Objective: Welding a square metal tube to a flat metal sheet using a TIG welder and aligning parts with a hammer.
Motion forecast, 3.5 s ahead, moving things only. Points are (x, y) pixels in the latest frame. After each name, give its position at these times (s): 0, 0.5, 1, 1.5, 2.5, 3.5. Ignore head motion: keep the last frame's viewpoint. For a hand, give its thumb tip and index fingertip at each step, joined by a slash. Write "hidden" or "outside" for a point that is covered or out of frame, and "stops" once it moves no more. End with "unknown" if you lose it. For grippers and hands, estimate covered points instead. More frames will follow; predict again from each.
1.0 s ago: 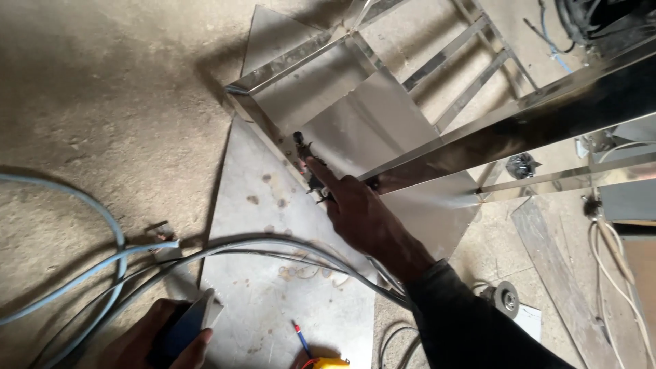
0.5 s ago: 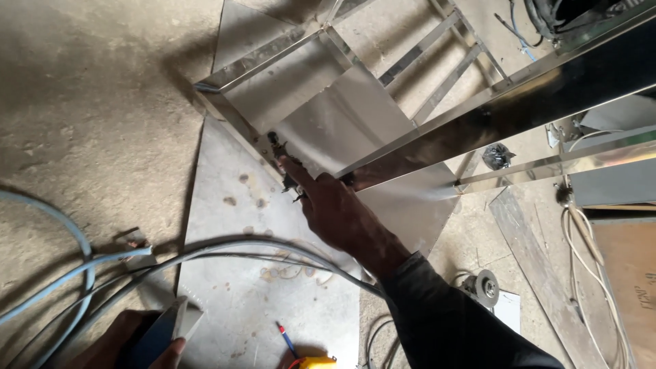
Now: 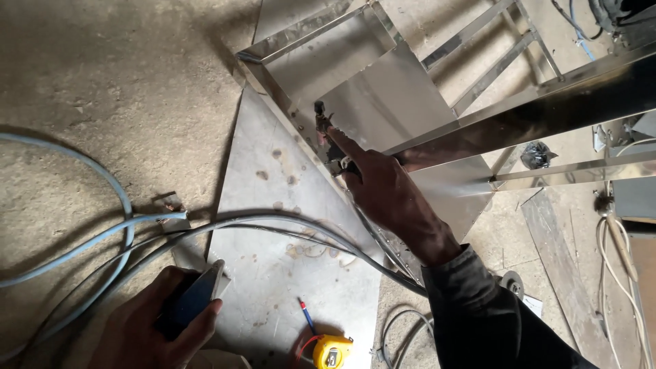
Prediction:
black TIG welding torch: (331, 141) (324, 147) (326, 158) (326, 153) (334, 166) (335, 164)
dark blue handheld welding glass: (193, 299) (177, 293) (183, 295) (191, 297) (197, 299) (197, 298)
left hand: (216, 310)/(197, 300) (200, 302)/(175, 284) (205, 304)/(193, 286) (215, 307)/(202, 289) (219, 306)/(202, 298) (220, 306)/(205, 300)
right hand: (348, 174)/(333, 124) (343, 178)/(324, 133) (356, 193)/(326, 157) (350, 194)/(329, 152) (359, 207)/(339, 161) (363, 210)/(341, 161)

